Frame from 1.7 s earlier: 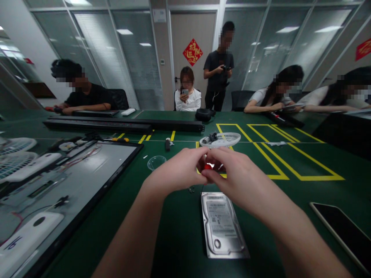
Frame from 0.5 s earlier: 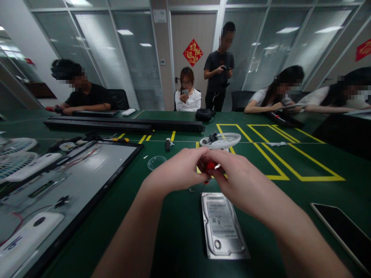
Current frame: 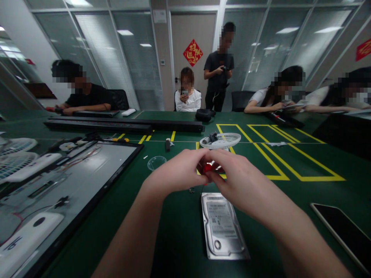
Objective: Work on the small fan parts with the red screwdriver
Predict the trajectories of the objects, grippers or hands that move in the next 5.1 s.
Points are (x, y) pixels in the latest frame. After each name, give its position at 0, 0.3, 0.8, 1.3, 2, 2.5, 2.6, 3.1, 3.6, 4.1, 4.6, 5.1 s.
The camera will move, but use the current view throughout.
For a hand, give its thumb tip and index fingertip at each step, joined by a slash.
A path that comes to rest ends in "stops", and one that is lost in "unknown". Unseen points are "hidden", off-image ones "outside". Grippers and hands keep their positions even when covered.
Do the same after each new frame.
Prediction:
right hand: (211, 170)/(201, 166) (213, 168)/(203, 168) (213, 169)/(201, 167) (212, 169)/(202, 167) (213, 169)/(207, 170) stops

